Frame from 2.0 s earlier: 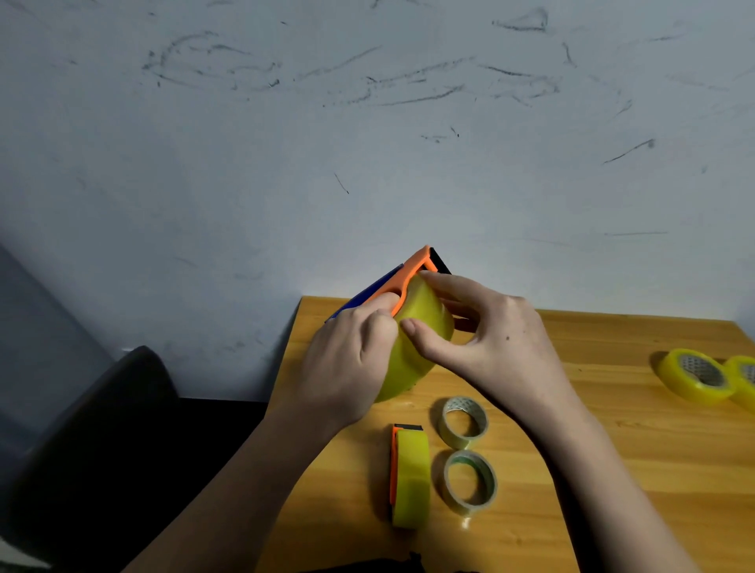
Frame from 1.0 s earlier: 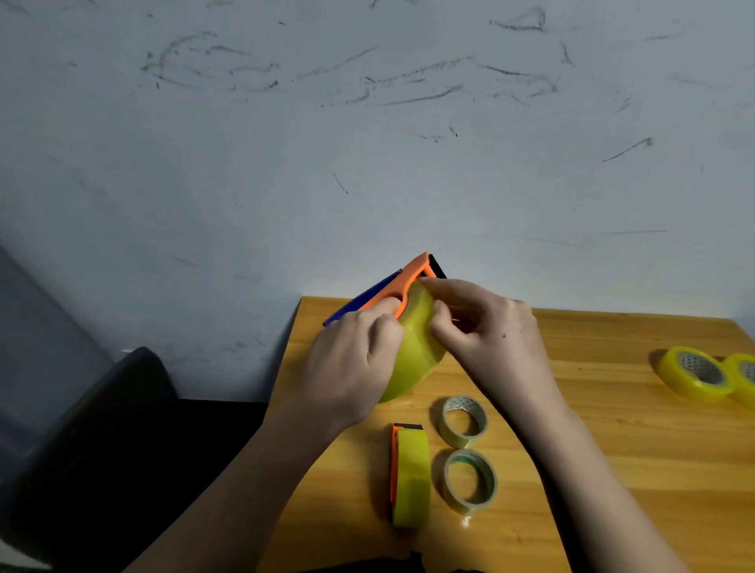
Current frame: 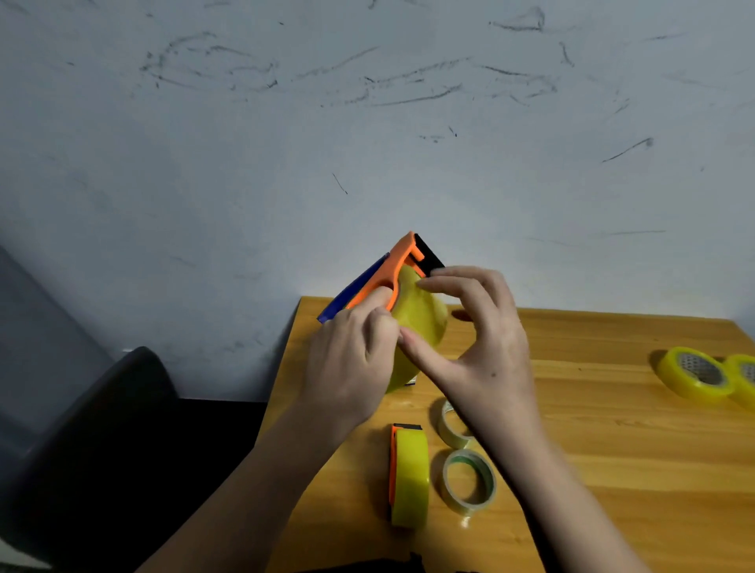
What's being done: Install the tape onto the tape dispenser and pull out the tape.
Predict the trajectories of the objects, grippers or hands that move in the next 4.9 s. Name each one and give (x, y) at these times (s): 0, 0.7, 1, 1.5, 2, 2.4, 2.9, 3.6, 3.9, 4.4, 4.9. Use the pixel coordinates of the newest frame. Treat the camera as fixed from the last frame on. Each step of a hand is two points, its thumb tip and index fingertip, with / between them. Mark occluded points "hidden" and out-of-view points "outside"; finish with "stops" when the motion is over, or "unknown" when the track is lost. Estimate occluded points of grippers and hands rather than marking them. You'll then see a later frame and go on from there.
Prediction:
orange and blue tape dispenser with yellow tape roll: (394, 307) (378, 291) (382, 293) (366, 277) (380, 298) (383, 299) (390, 302) (404, 341) (417, 350) (396, 361) (391, 360)
left hand: (378, 315)/(413, 314) (384, 291)/(390, 289) (382, 298)/(396, 283) (384, 288)/(391, 296) (388, 285)/(401, 298) (381, 299)/(393, 289) (419, 290)/(417, 312) (431, 312)/(423, 332) (418, 321)/(421, 352) (391, 345)/(380, 354) (388, 325)/(386, 355)
right hand: (401, 320)/(419, 283) (414, 304)/(414, 305) (427, 299)/(429, 291) (412, 299)/(414, 302) (424, 288)/(427, 296) (413, 312)/(420, 290) (439, 302)/(435, 304) (453, 275)/(454, 286) (488, 273)/(486, 280) (498, 290)/(487, 287) (495, 285)/(479, 311)

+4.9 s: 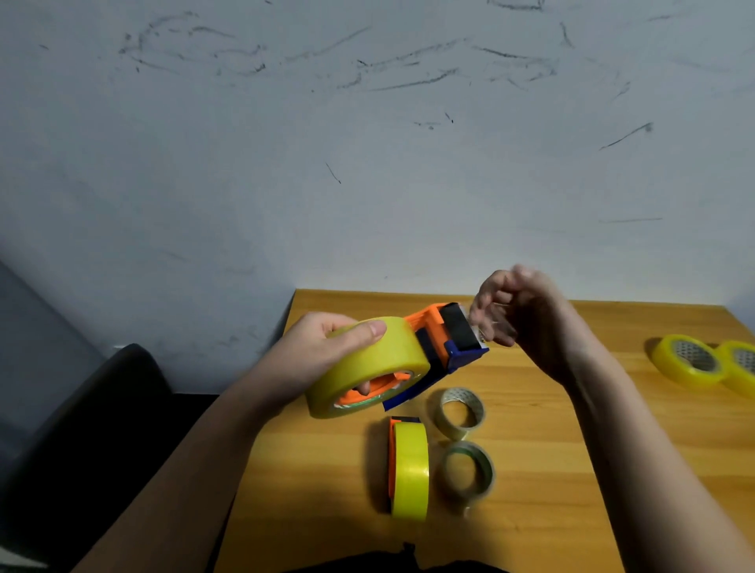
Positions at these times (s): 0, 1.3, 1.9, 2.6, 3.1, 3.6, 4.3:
orange and blue tape dispenser with yellow tape roll: (390, 358) (394, 347) (399, 346) (394, 339) (397, 343) (403, 357) (400, 353)
left hand: (387, 321)/(385, 353) (395, 313)/(388, 346) (402, 312)/(391, 347) (393, 305)/(378, 339) (394, 315)/(378, 349) (401, 322)/(396, 354) (393, 318)/(392, 352)
right hand: (499, 278)/(481, 306) (484, 289)/(487, 302) (480, 284)/(486, 296) (474, 292)/(495, 300) (474, 284)/(486, 293) (466, 275)/(476, 284) (484, 279)/(495, 287)

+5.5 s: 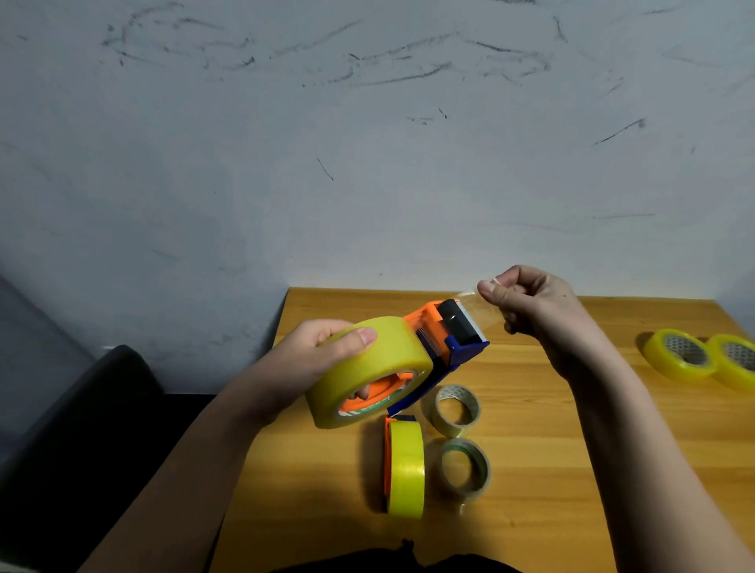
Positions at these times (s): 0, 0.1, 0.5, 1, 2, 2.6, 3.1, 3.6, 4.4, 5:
orange and blue tape dispenser with yellow tape roll: (389, 360) (391, 359) (386, 365) (384, 361) (365, 359) (362, 356) (360, 347) (371, 346) (364, 352) (370, 353)
left hand: (388, 328)/(382, 357) (376, 330)/(383, 354) (375, 320)/(373, 364) (363, 314)/(367, 354) (350, 318)/(350, 357) (336, 320)/(339, 354) (335, 302)/(334, 349) (334, 299)/(343, 353) (331, 314)/(335, 358) (335, 316)/(340, 358)
right hand: (478, 286)/(490, 294) (479, 284)/(491, 292) (472, 284)/(483, 297) (473, 279)/(482, 294) (491, 278)/(503, 290) (464, 287)/(483, 306) (441, 286)/(453, 288) (465, 278)/(467, 280) (473, 268)/(477, 304) (476, 277)/(466, 300)

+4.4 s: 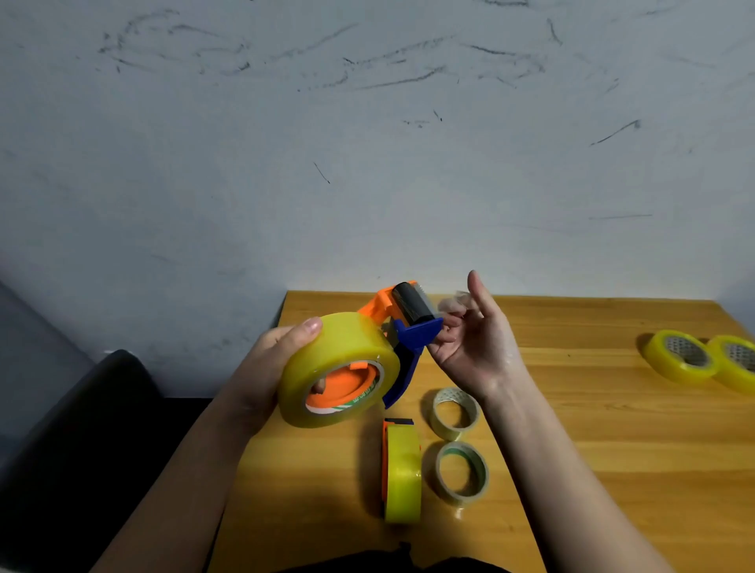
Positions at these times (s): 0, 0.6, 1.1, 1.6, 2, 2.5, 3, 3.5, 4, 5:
orange and blue tape dispenser with yellow tape roll: (357, 357) (362, 357) (365, 353) (366, 356) (371, 357) (369, 355) (370, 352) (374, 354) (386, 350) (395, 349)
left hand: (323, 319)/(328, 363) (326, 320)/(333, 363) (322, 314)/(335, 365) (329, 315)/(338, 363) (332, 316)/(344, 367) (328, 318)/(340, 364) (337, 312)/(346, 355) (341, 313)/(352, 352) (353, 313)/(364, 351) (365, 310)/(371, 351)
right hand: (467, 272)/(471, 308) (469, 280)/(460, 303) (459, 276)/(455, 296) (457, 280)/(459, 293) (495, 275)/(466, 297) (461, 291)/(457, 289) (478, 289)/(474, 288) (483, 290)/(472, 277) (482, 297)/(473, 277) (465, 300)/(474, 284)

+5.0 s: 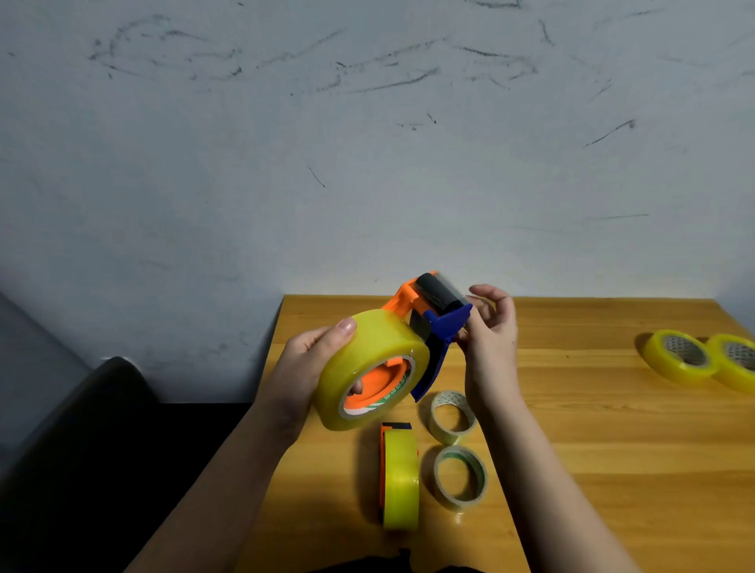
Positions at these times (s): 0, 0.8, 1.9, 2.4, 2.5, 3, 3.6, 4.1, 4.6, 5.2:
orange and blue tape dispenser with yellow tape roll: (388, 354) (373, 357) (373, 364) (376, 362) (376, 361) (381, 363) (382, 369) (381, 374) (377, 376) (380, 382)
left hand: (356, 316)/(363, 358) (343, 327)/(355, 359) (355, 336)/(353, 364) (363, 336)/(352, 360) (364, 336)/(352, 360) (371, 333)/(358, 361) (369, 342)/(360, 367) (372, 347)/(356, 372) (363, 353)/(351, 379) (365, 357)/(357, 375)
right hand: (459, 304)/(467, 288) (459, 289)/(444, 287) (474, 310)/(461, 288) (470, 314)/(462, 301) (469, 314)/(461, 301) (468, 312)/(461, 294) (469, 319)/(460, 305) (461, 321)/(453, 314) (465, 321)/(462, 323) (474, 338)/(459, 325)

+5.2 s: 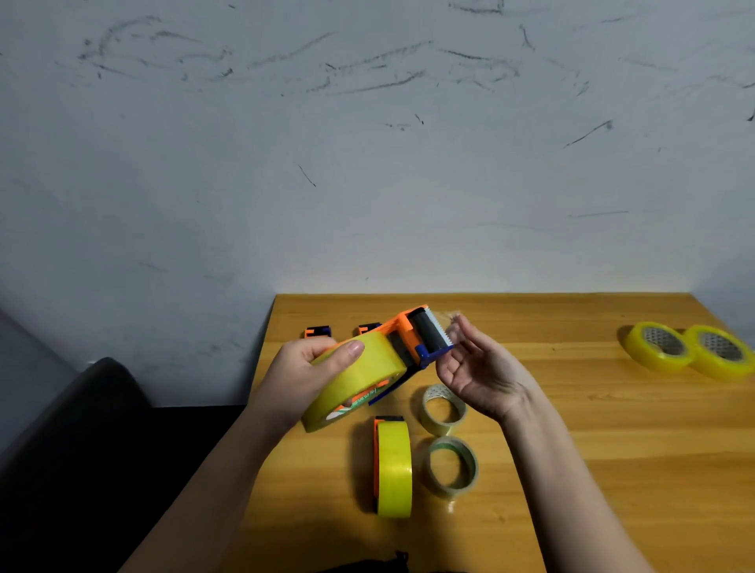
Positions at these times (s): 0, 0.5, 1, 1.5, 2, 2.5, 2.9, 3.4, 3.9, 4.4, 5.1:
orange and blue tape dispenser with yellow tape roll: (373, 369) (366, 371) (377, 374) (374, 371) (369, 359) (374, 359) (388, 357) (406, 365) (423, 366) (429, 372) (439, 363)
left hand: (359, 344)/(351, 363) (363, 348)/(348, 363) (367, 346)/(361, 374) (364, 351)/(352, 378) (349, 358)/(340, 362) (342, 342)/(351, 363) (357, 324)/(370, 344) (371, 316)/(393, 350) (393, 311)/(416, 356) (401, 318)/(420, 357) (422, 311)/(431, 346)
right hand: (462, 324)/(448, 314) (449, 330)/(440, 315) (452, 337)/(443, 336) (440, 327)/(438, 334) (433, 307)/(427, 322) (420, 318)/(412, 317) (424, 303)/(410, 300) (446, 306)/(429, 303) (478, 315)/(444, 323) (503, 316)/(436, 336) (527, 313)/(459, 320)

